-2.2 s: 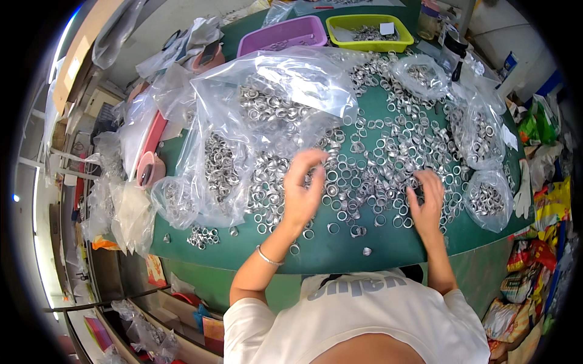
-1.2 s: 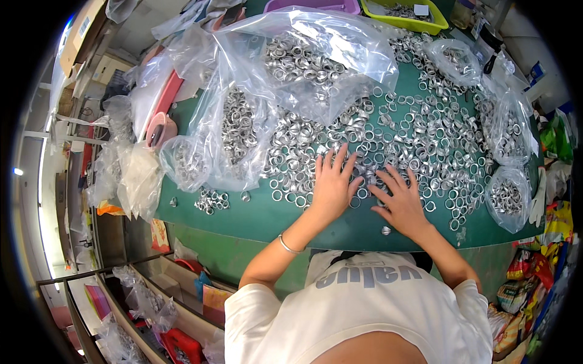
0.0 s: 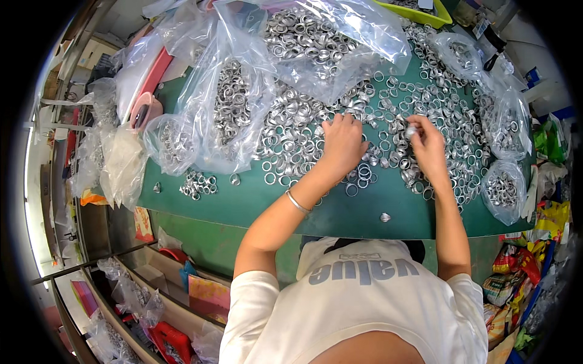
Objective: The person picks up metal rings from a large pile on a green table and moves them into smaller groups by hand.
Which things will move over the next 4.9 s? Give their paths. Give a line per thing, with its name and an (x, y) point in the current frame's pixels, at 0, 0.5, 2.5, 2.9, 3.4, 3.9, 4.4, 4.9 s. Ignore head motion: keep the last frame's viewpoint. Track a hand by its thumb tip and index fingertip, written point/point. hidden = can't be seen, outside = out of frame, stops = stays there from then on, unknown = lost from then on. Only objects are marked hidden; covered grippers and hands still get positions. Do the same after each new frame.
handful of silver rings: hidden (372, 166) (365, 192) (353, 218) (346, 215) (317, 199) (327, 200) (329, 187)
left hand: (363, 143)/(359, 132) (361, 158)/(370, 152) (368, 200)/(366, 186) (348, 190)/(369, 196) (340, 200)/(354, 199) (306, 178)/(320, 168) (320, 183)/(331, 177) (319, 174)/(331, 161)
right hand: (411, 131)/(408, 120) (395, 164)/(386, 149) (373, 176)/(371, 161) (372, 181)/(370, 167) (338, 160)/(335, 152) (323, 181)/(320, 173) (315, 126)/(307, 106) (347, 155)/(347, 140)

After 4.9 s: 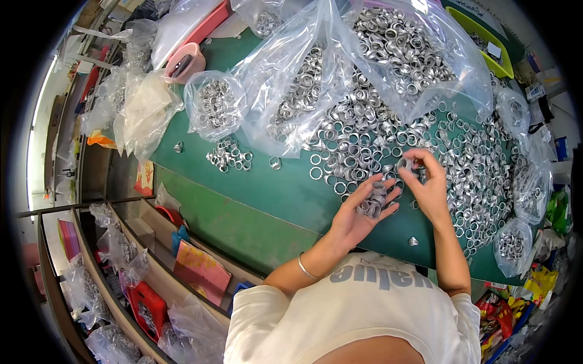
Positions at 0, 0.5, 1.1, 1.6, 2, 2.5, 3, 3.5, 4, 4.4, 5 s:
handful of silver rings: (373, 199) (363, 197) (358, 195) (392, 204) (509, 189) hidden hidden hidden hidden hidden hidden
left hand: (368, 184)/(380, 174) (360, 182)/(365, 169) (349, 186)/(356, 171) (391, 188)/(398, 177) (520, 177)/(519, 177) (520, 181)/(517, 160) (516, 187)/(520, 166) (435, 151)/(435, 129) (412, 187)/(425, 172) (386, 201)/(407, 195) (428, 184)/(441, 160)
right hand: (399, 174)/(405, 159) (348, 124)/(338, 108) (352, 131)/(358, 126) (441, 205)/(452, 190) (480, 232)/(495, 226) (490, 237)/(502, 232) (477, 230)/(480, 225) (445, 209)/(460, 190) (425, 203)/(436, 182) (438, 212)/(445, 204) (438, 175)/(452, 157)

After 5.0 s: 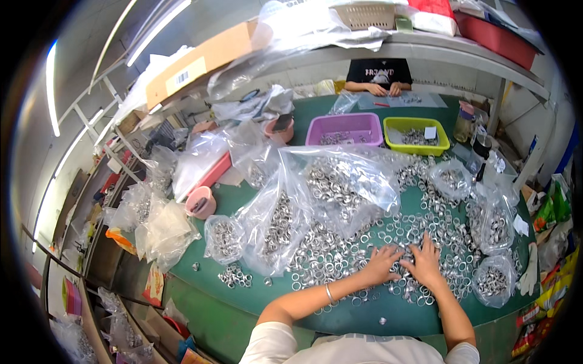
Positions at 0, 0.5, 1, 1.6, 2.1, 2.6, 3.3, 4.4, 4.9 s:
handful of silver rings: hidden hidden hidden hidden hidden (432, 260) (440, 237) (451, 235) (444, 252)
left hand: (395, 274)/(401, 252) (386, 282)/(394, 258) (376, 292)/(386, 282) (354, 265)/(362, 257) (384, 283)/(388, 271) (383, 275)/(388, 264) (399, 250)/(408, 238) (395, 257)/(401, 249) (395, 265)/(396, 259)
right hand: (402, 264)/(411, 245) (395, 288)/(402, 270) (402, 293)/(409, 281) (419, 283)/(425, 272) (421, 275)/(425, 268) (429, 261)/(432, 251) (438, 238)/(435, 233) (447, 234)/(449, 232) (438, 256)/(439, 253)

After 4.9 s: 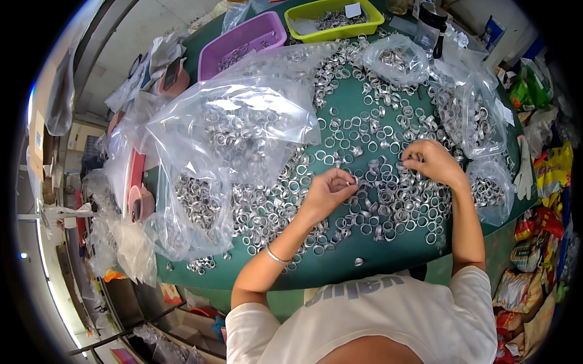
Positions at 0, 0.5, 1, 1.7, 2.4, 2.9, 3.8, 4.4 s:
handful of silver rings: (414, 157) (398, 140) (409, 175) (391, 168) (401, 186) (419, 181) (402, 129) (397, 135)
left hand: (353, 190)/(353, 182) (343, 181)/(343, 162) (338, 178)/(340, 162) (343, 188)/(347, 182) (346, 198)/(355, 184) (338, 202)/(338, 191) (343, 154)/(343, 138) (342, 155)/(344, 141)
right hand: (408, 163)/(408, 160) (385, 141)/(389, 146) (394, 174)/(392, 176) (378, 178)/(382, 177) (396, 192)/(397, 184) (423, 168)/(412, 167) (387, 134)/(386, 129) (382, 137)/(388, 135)

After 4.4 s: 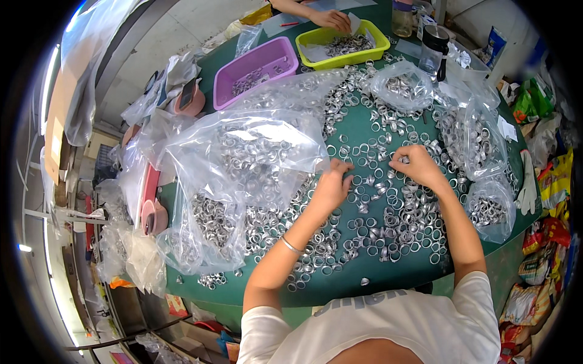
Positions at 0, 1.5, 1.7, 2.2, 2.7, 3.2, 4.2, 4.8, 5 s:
small bunch of silver rings: hidden hidden hidden hidden (449, 206) (449, 217) (459, 236) (463, 237) (467, 238)
left hand: (351, 180)/(353, 167) (391, 191)/(391, 169) (382, 221)/(384, 197) (344, 232)/(349, 216) (376, 231)/(377, 217) (390, 242)/(394, 224) (394, 265)/(402, 254) (384, 255)/(389, 241) (380, 261)/(385, 248)
right hand: (389, 163)/(394, 161) (419, 234)/(430, 200) (388, 257)/(404, 218) (370, 260)/(373, 245) (446, 205)/(449, 204) (446, 217)/(449, 210) (454, 235)/(457, 227) (455, 232)/(456, 230) (461, 234)/(457, 233)

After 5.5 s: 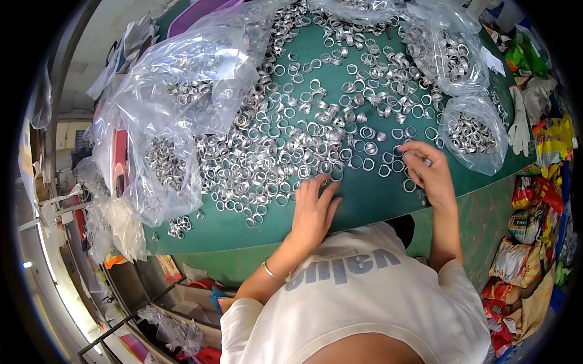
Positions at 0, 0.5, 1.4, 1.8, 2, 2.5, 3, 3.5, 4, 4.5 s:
small bunch of silver rings: (424, 162) (397, 154) (400, 150) (388, 159) (394, 151) (375, 163) hidden hidden hidden hidden
left hand: (338, 201)/(338, 184) (326, 151)/(326, 136) (321, 158)/(323, 146) (328, 166)/(325, 148) (316, 169)/(312, 152) (302, 191)/(299, 178) (307, 218)/(316, 219) (294, 212)/(285, 202) (292, 214)/(288, 205) (274, 219)/(254, 211)
right hand: (407, 155)/(400, 147) (384, 154)/(387, 146) (396, 128)/(390, 140) (387, 138)/(378, 149) (382, 143)/(383, 147) (367, 160)/(366, 163) (317, 213)/(304, 197) (353, 147)/(339, 140) (323, 166)/(308, 149) (290, 206)/(271, 198)

